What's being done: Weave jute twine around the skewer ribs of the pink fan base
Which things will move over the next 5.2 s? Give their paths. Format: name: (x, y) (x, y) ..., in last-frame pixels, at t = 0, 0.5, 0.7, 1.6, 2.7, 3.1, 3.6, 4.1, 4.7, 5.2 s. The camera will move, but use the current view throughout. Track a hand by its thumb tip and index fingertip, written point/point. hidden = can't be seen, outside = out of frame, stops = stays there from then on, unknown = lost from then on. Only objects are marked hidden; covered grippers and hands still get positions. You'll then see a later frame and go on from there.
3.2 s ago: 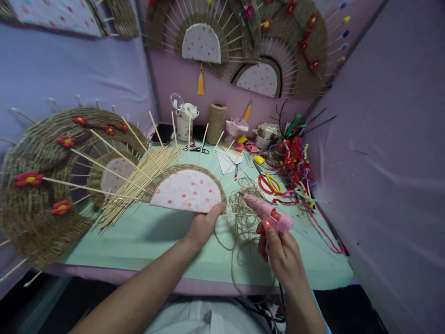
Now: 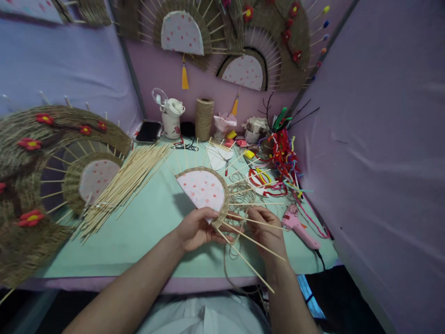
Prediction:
pink dotted fan base with skewer ribs: (204, 189) (204, 188) (204, 188) (204, 189) (204, 186) (204, 184) (202, 186) (198, 178) (203, 163) (197, 173)
pink hot glue gun: (298, 226) (298, 226) (298, 226) (298, 226) (298, 226) (298, 226) (294, 224) (295, 225) (306, 210) (249, 207)
loose jute twine: (240, 204) (241, 203) (240, 203) (240, 204) (240, 204) (226, 211) stops
left hand: (218, 215)/(235, 217) (218, 214)/(236, 219) (218, 214)/(236, 218) (217, 214)/(235, 215) (221, 205)/(234, 204) (215, 206)/(221, 194) (210, 201)/(217, 193) (208, 192)/(213, 190) (200, 168)/(202, 173) (190, 171)/(202, 174)
right hand: (248, 209)/(247, 211) (249, 210)/(248, 212) (249, 210)/(248, 214) (255, 207)/(252, 210) (259, 211)/(258, 201) (270, 210)/(266, 204) (298, 234)/(303, 223) (296, 230)/(298, 227) (293, 219)/(280, 208) (239, 216)/(232, 210)

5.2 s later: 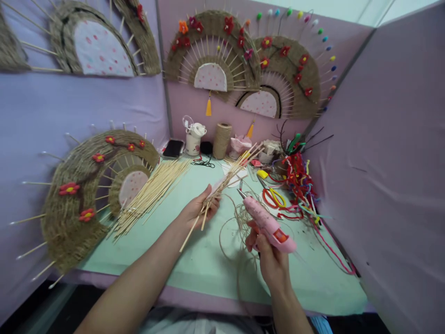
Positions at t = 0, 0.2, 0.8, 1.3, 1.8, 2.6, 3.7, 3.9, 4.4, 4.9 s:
pink hot glue gun: (267, 225) (258, 220) (249, 223) (249, 220) (247, 219) (240, 224) (244, 222) stops
right hand: (257, 232)/(249, 227) (247, 226)/(242, 220) (241, 225)/(238, 218) (243, 222)/(241, 216) (240, 221)/(240, 212) (235, 228)/(234, 217) (238, 225)/(235, 217) (238, 224)/(235, 218) (239, 224)/(234, 220) (239, 222)/(236, 217)

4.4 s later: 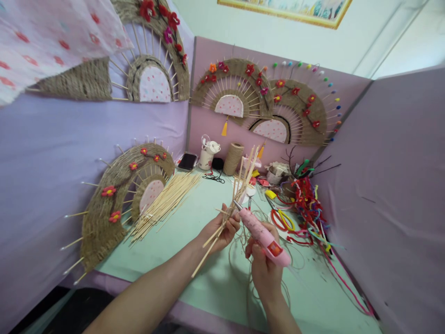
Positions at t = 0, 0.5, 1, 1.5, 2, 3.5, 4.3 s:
pink dotted fan base with skewer ribs: (236, 199) (237, 201) (233, 201) (236, 200) (243, 208) (242, 210) (224, 204)
pink hot glue gun: (264, 238) (265, 237) (315, 243) (319, 272) (325, 275) stops
loose jute twine: (250, 249) (250, 249) (250, 249) (250, 249) (266, 236) (270, 241) (268, 242)
left hand: (225, 205)/(242, 208) (225, 205)/(241, 208) (225, 202)/(236, 206) (236, 206)/(234, 206) (245, 217)/(244, 212) (247, 221)/(239, 208) (229, 215)/(221, 202)
right hand: (254, 240)/(249, 237) (255, 238)/(251, 233) (305, 248)/(305, 246) (314, 267)/(320, 259) (266, 242)/(261, 250) (274, 239)/(271, 247) (271, 252)/(271, 254)

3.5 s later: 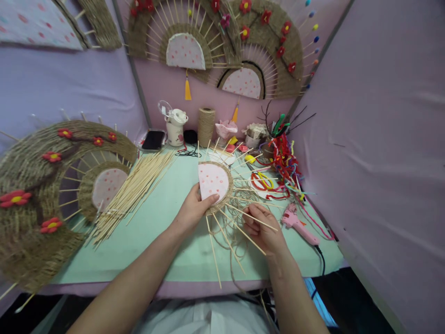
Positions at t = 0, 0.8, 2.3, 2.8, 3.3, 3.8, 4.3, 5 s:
pink dotted fan base with skewer ribs: (214, 184) (194, 181) (207, 192) (204, 190) (197, 183) (199, 183) (200, 184) (204, 186)
left hand: (219, 194)/(212, 181) (200, 192)/(193, 180) (207, 200)/(207, 193) (205, 197)/(205, 190) (202, 190)/(198, 182) (205, 192)/(199, 183) (206, 193)/(200, 183) (208, 195)/(202, 185)
right hand: (249, 206)/(246, 213) (247, 218)/(247, 218) (236, 204)/(236, 207) (244, 202)/(241, 202) (226, 214)/(223, 213) (223, 211)/(223, 212) (226, 212)/(226, 211) (231, 210)/(233, 209)

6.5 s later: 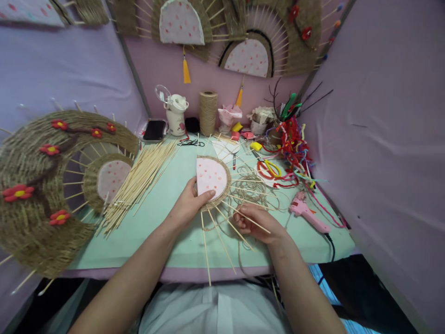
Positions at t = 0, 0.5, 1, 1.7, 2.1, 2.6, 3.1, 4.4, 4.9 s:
pink dotted fan base with skewer ribs: (212, 178) (213, 180) (213, 180) (212, 179) (202, 170) (195, 171) (197, 172) (210, 183) (206, 170)
left hand: (216, 190)/(206, 177) (218, 192)/(208, 178) (218, 192)/(209, 178) (216, 191)/(208, 178) (209, 182)/(199, 170) (209, 182)/(198, 174) (210, 183)/(198, 175) (214, 204)/(222, 185) (214, 187)/(217, 169)
right hand: (238, 210)/(238, 216) (235, 211)/(239, 217) (236, 210)/(237, 217) (237, 209)/(235, 216) (247, 198)/(237, 202) (223, 210)/(222, 209) (220, 212)/(222, 218) (232, 204)/(230, 192) (262, 198)/(260, 194)

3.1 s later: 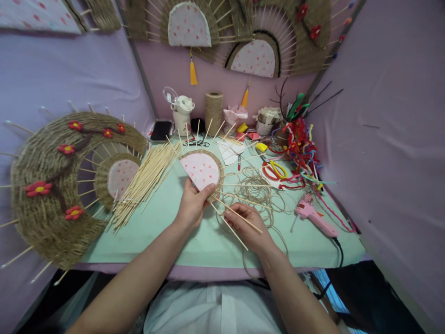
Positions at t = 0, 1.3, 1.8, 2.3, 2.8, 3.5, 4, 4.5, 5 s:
pink dotted fan base with skewer ribs: (202, 172) (215, 182) (212, 170) (214, 160) (210, 159) (204, 157) stops
pink hot glue gun: (314, 216) (314, 216) (314, 216) (316, 213) (319, 219) (276, 202) (267, 204) stops
left hand: (216, 183)/(203, 174) (219, 203)/(227, 185) (219, 186)/(222, 169) (221, 180)/(222, 170) (217, 178)/(219, 170) (213, 175)/(214, 165) stops
right hand: (225, 211)/(227, 217) (237, 204)/(235, 192) (267, 199)/(265, 195) (317, 211)/(317, 204) (321, 224)/(320, 217) (271, 212)/(266, 214) (263, 212)/(261, 207) stops

